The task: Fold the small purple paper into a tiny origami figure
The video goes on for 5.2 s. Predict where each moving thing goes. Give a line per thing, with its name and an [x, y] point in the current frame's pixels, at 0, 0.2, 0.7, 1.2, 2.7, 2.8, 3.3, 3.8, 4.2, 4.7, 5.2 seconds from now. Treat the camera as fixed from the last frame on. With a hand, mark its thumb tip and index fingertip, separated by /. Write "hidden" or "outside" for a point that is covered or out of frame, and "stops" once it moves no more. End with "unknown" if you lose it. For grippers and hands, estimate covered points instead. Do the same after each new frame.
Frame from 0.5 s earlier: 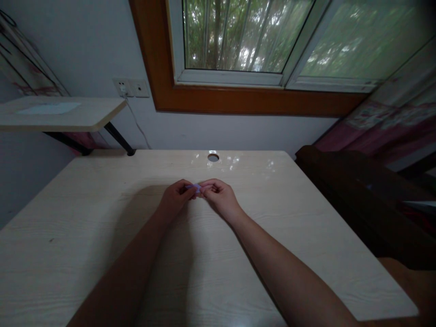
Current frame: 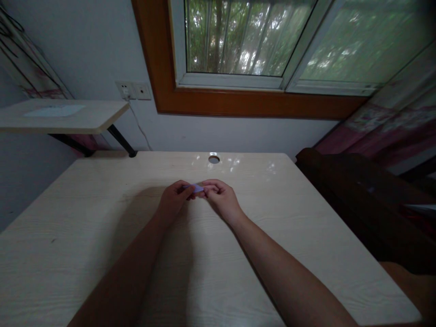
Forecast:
left hand: [194, 187]/[194, 191] [193, 187]/[193, 189] [193, 187]/[196, 192] [197, 190]/[196, 192] [192, 186]/[191, 192] [193, 185]/[191, 191] [192, 185]/[188, 178] [195, 189]/[191, 179] [195, 189]/[193, 182] [195, 192]/[192, 186] [198, 193]/[195, 191]
right hand: [205, 191]/[203, 184] [208, 184]/[205, 183] [202, 190]/[199, 192] [202, 189]/[200, 193] [200, 196]/[196, 196] [200, 196]/[196, 196] [204, 190]/[199, 188] [200, 194]/[195, 190] [202, 192]/[198, 190] [199, 194]/[197, 193] [202, 191]/[200, 189]

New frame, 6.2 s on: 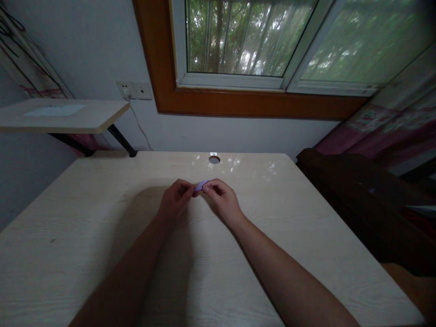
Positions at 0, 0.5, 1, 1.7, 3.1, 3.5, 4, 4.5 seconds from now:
left hand: [194, 189]/[193, 189] [198, 194]/[195, 191] [199, 194]/[194, 192] [199, 194]/[195, 190] [199, 192]/[194, 188] [201, 194]/[195, 189] [201, 192]/[195, 189] [202, 196]/[198, 189]
right hand: [205, 188]/[204, 189] [204, 190]/[203, 189] [205, 190]/[203, 189] [204, 191]/[203, 190] [207, 188]/[208, 182] [203, 191]/[210, 182] stops

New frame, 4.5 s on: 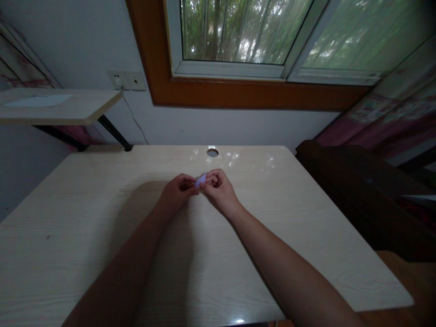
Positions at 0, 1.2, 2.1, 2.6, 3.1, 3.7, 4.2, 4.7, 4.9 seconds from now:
left hand: [200, 190]/[195, 183] [199, 187]/[197, 190] [199, 189]/[194, 192] [200, 190]/[196, 194] [199, 189]/[196, 193] [195, 183]/[192, 186] stops
right hand: [202, 185]/[208, 177] [203, 183]/[209, 176] [217, 172]/[225, 166] [208, 179]/[214, 169] [201, 186]/[204, 171] [206, 180]/[211, 170] [204, 181]/[206, 177] [200, 185]/[199, 182] [201, 185]/[199, 184]

